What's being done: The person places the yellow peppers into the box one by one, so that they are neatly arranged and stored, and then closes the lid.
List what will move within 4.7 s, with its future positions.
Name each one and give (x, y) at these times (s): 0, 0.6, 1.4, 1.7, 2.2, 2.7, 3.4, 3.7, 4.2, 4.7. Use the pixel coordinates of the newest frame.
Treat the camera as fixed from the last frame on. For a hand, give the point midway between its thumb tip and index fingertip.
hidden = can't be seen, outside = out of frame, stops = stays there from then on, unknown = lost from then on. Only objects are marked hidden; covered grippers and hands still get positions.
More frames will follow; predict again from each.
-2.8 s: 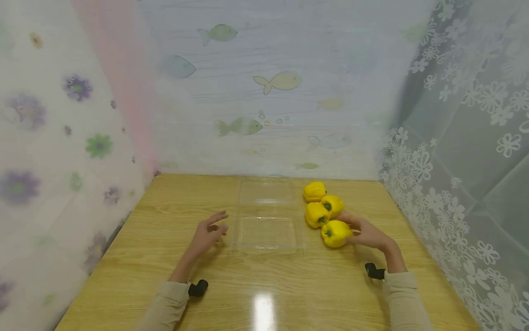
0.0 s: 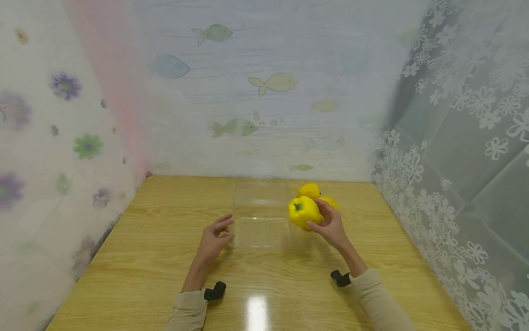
yellow bell pepper: (304, 212) (296, 211) (278, 210) (273, 210) (263, 211) (257, 214) (252, 217) stops
right hand: (305, 211) (298, 210) (279, 209) (274, 207) (264, 209) (256, 210) (253, 213) stops

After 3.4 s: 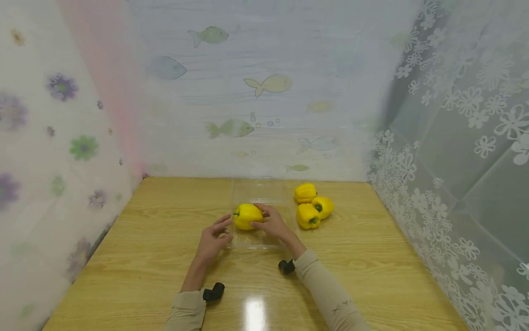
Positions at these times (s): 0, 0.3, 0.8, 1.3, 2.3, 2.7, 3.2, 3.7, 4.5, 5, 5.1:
right hand: (249, 213) (251, 213) (250, 213) (249, 216) (265, 208) (282, 200) (302, 199) (311, 201) (306, 214) (310, 218) (310, 218)

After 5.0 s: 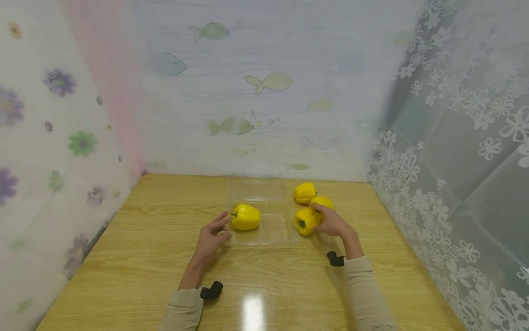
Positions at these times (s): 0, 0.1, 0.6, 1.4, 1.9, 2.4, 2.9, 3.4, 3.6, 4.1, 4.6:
yellow bell pepper: (308, 221) (307, 221) (305, 221) (306, 219) (309, 216) (308, 205) (293, 204) (283, 205) (279, 207) stops
right hand: (309, 217) (308, 217) (305, 219) (305, 215) (307, 213) (308, 204) (294, 203) (285, 204) (281, 205) (277, 205) (275, 205)

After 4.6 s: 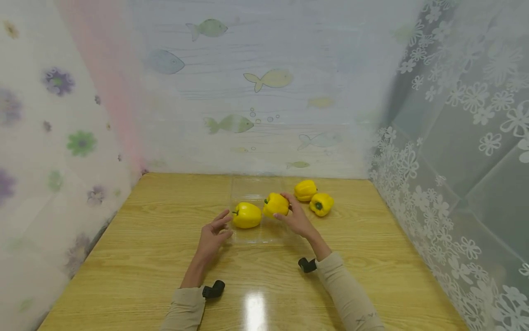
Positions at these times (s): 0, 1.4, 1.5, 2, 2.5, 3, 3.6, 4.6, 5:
right hand: (275, 203) (272, 210) (272, 210) (273, 209) (273, 208) (274, 209) (275, 205) (313, 189) (323, 191)

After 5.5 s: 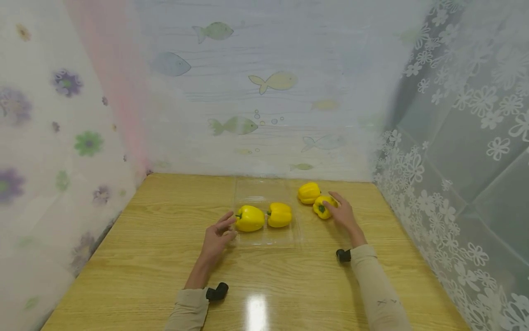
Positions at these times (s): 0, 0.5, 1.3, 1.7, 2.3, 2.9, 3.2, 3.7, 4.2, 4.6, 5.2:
yellow bell pepper: (324, 207) (323, 209) (323, 212) (323, 215) (322, 216) (318, 214) (318, 212) (313, 209) (313, 209) (316, 211) (319, 209)
right hand: (324, 197) (322, 199) (323, 203) (322, 205) (319, 211) (318, 210) (317, 209) (313, 205) (314, 206) (316, 208) (319, 205)

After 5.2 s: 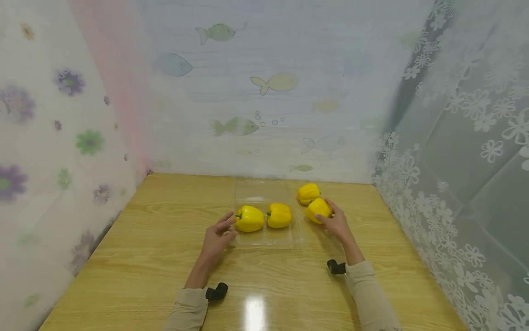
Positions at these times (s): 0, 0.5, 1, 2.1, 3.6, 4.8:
yellow bell pepper: (319, 211) (317, 207) (309, 199) (280, 213) (252, 228) (250, 231)
right hand: (319, 207) (317, 203) (310, 198) (282, 210) (252, 223) (251, 227)

